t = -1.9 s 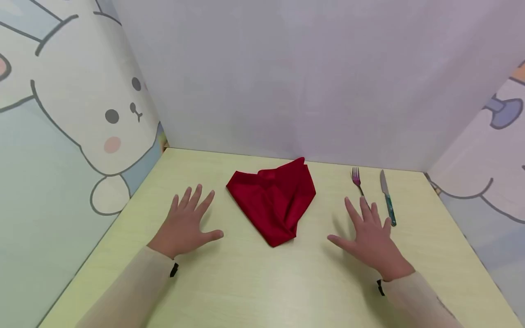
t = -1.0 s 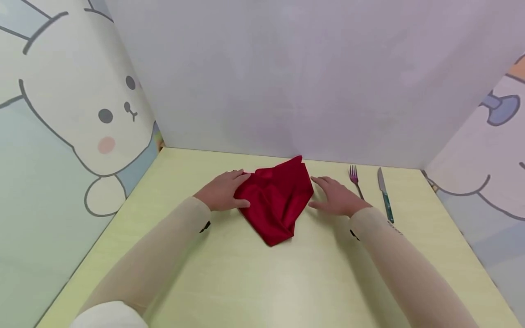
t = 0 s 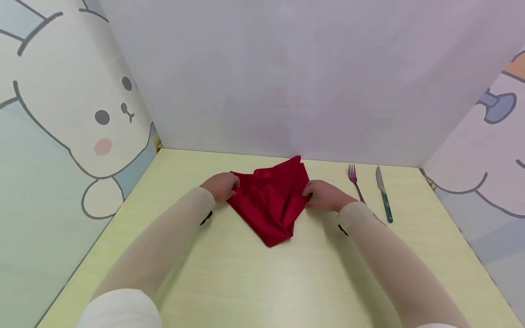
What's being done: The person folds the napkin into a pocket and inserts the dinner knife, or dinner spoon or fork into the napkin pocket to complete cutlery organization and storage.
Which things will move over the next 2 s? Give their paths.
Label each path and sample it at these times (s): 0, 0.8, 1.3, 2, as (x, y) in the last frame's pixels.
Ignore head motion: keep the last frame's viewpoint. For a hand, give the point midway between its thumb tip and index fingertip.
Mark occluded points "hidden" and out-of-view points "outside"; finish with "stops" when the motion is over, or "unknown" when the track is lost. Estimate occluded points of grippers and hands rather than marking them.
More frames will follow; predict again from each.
left hand: (235, 193) (225, 194) (217, 186) (201, 184)
right hand: (307, 205) (314, 204) (330, 198) (351, 188)

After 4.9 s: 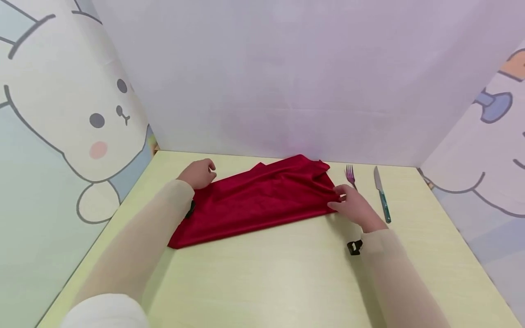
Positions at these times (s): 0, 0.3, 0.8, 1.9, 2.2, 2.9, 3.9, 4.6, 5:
red cloth napkin: (260, 200) (260, 200) (260, 201) (258, 190) (256, 200) (256, 201) (262, 221) (265, 230) (264, 230)
left hand: (213, 173) (213, 177) (211, 183) (197, 156) (201, 170) (202, 220) (186, 225) (179, 244) (188, 213)
right hand: (334, 198) (335, 200) (336, 213) (345, 181) (334, 192) (333, 210) (339, 229) (347, 241) (342, 217)

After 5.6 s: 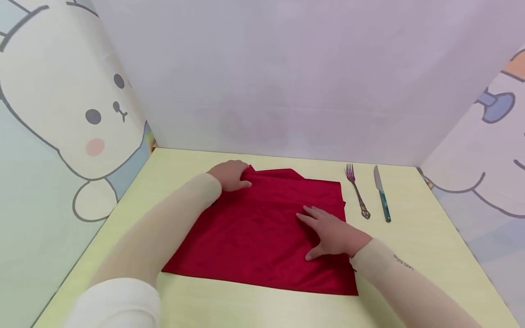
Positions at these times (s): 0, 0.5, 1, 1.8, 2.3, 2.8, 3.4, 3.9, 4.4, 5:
left hand: (249, 180) (252, 180) (230, 169) (238, 179) (240, 173) (235, 185) (225, 199) unknown
right hand: (302, 238) (302, 242) (306, 248) (311, 216) (311, 224) (313, 219) unknown

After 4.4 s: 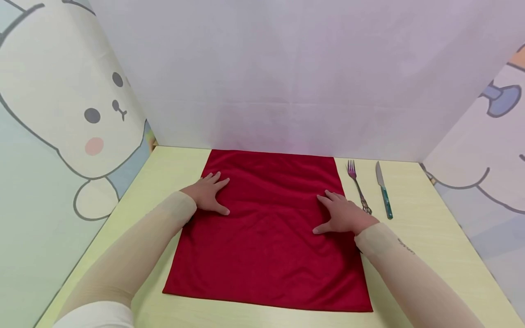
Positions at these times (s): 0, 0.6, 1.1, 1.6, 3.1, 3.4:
right hand: (317, 215) (325, 177) (326, 164) (332, 168) (333, 150) (337, 151)

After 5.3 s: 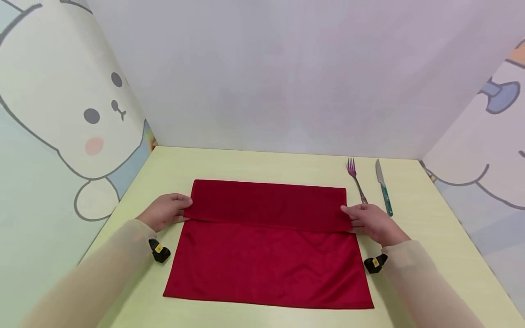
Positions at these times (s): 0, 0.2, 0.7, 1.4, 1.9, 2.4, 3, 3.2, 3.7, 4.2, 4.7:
red cloth napkin: (269, 241) (269, 242) (272, 236) (275, 224) stops
left hand: (189, 202) (189, 205) (195, 201) (200, 191) (195, 195) (186, 224) (186, 236) (187, 231) (182, 241) (180, 244) (178, 260)
right hand: (346, 213) (345, 217) (346, 215) (347, 205) (356, 208) (363, 237) (361, 245) (360, 240) (365, 255) (363, 262) (367, 280)

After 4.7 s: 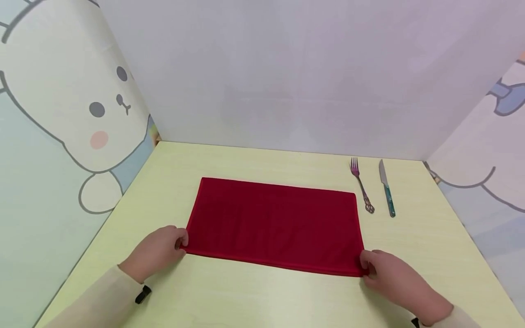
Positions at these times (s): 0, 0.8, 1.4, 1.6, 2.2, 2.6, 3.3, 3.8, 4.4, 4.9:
left hand: (180, 255) (184, 257) (190, 257) (204, 244) (218, 241) (246, 217) (258, 214) (270, 210) (267, 211) (244, 209)
right hand: (368, 280) (359, 282) (353, 273) (345, 257) (333, 252) (311, 232) (284, 217) unknown

